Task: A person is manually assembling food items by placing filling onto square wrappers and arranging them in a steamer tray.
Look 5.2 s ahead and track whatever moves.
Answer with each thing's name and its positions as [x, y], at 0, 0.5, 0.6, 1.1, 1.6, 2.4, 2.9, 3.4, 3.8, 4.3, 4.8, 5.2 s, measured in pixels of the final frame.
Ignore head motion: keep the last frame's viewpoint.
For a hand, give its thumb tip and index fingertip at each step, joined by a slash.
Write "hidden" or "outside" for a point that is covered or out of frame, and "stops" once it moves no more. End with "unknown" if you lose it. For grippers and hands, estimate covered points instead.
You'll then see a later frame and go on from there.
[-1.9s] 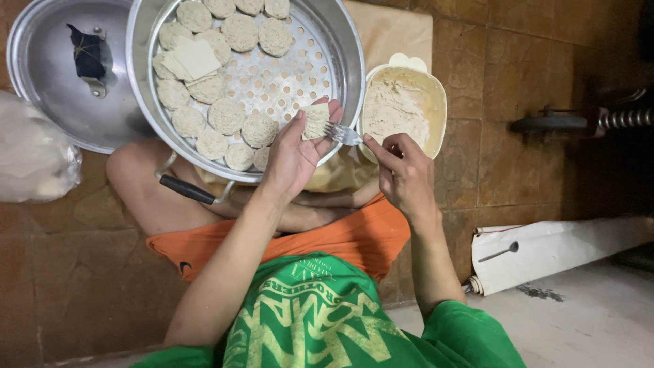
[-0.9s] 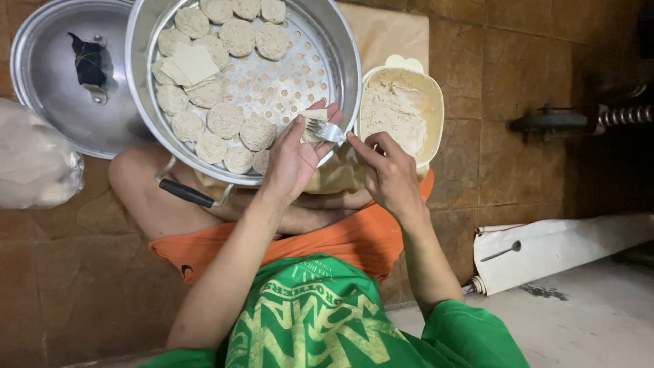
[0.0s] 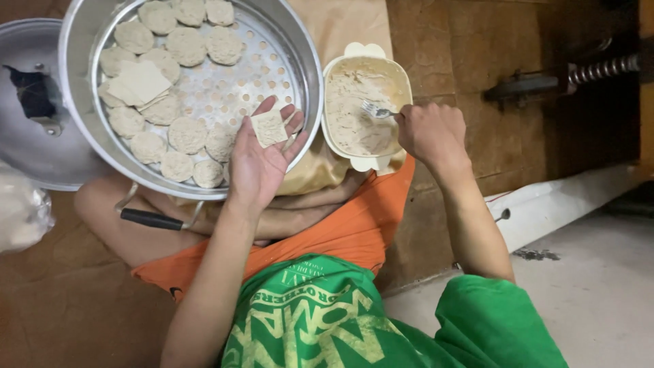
metal fork: [386, 113] [358, 97] [361, 95] [362, 101] [363, 95] [359, 96] [359, 93] [359, 88] [365, 96] [350, 99] [362, 99] [356, 87]
right hand: [403, 118]/[409, 126] [364, 93]/[381, 94] [372, 89]/[393, 108] [374, 103]/[371, 119] [380, 106]/[386, 112] [370, 98]/[370, 112] [368, 96]/[373, 109] [370, 100]/[374, 102] [377, 108]/[379, 111] [362, 106]/[361, 116] [378, 106]/[379, 115] [365, 97]/[369, 104]

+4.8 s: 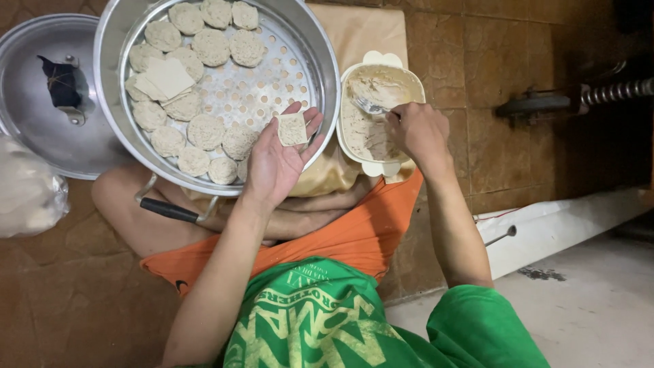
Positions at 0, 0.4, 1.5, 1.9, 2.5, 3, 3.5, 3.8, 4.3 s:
metal fork: [377, 109] [372, 98] [367, 107] [373, 109] [367, 114] stops
right hand: [393, 117]/[393, 126] [381, 108]/[383, 115] [381, 115]/[384, 122] [388, 118]/[390, 126] [380, 120]/[376, 124] [384, 126]/[389, 135] [388, 118]/[385, 127] [379, 126]/[381, 131] [387, 124]/[382, 122]

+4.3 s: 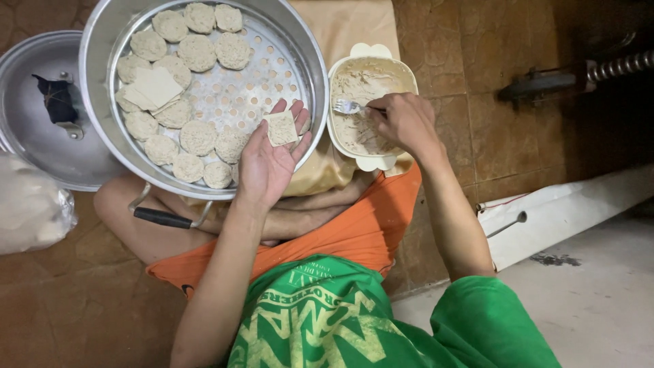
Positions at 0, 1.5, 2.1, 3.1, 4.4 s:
metal fork: [358, 108] [308, 135] stops
right hand: [379, 117]/[374, 114] [346, 149]/[320, 133] [350, 148]/[321, 134] [345, 142]/[318, 136] [344, 141]/[324, 135]

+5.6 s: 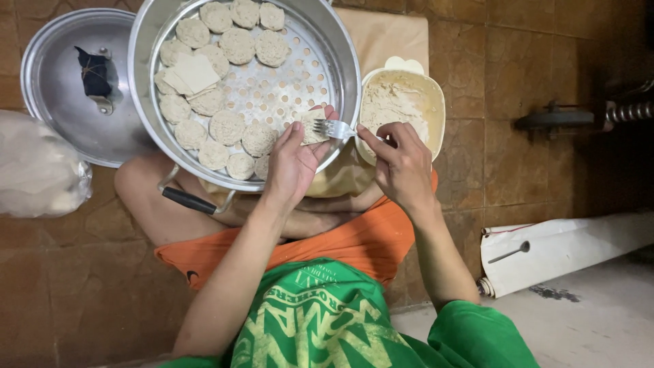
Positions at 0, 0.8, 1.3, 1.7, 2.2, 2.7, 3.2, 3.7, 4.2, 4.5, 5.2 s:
metal fork: [345, 130] [338, 131] [332, 138] [334, 138] [330, 137] [341, 133] [339, 131] [341, 131] [342, 130] [340, 136] [335, 140]
square wrapper with filling: [313, 126] [311, 127] [312, 126] [311, 127] [309, 125] [309, 125] [308, 127] [308, 128] [303, 127] stops
left hand: [300, 121]/[315, 110] [298, 121]/[316, 109] [299, 119]/[319, 107] [298, 118]/[318, 109] [293, 116]/[316, 109] [296, 119]/[317, 106] [294, 117]/[316, 104] [300, 122]/[313, 104] [294, 123]/[306, 107] [286, 118]/[307, 112] [283, 119]/[308, 105]
right hand: [386, 146]/[359, 132] [377, 150]/[352, 134] [370, 153]/[345, 138] [370, 152]/[348, 139] [365, 150]/[343, 140] [379, 150]/[356, 136] [374, 147]/[352, 138] [380, 149]/[355, 137] [377, 151]/[355, 137] [375, 154]/[353, 141] [366, 155]/[346, 145]

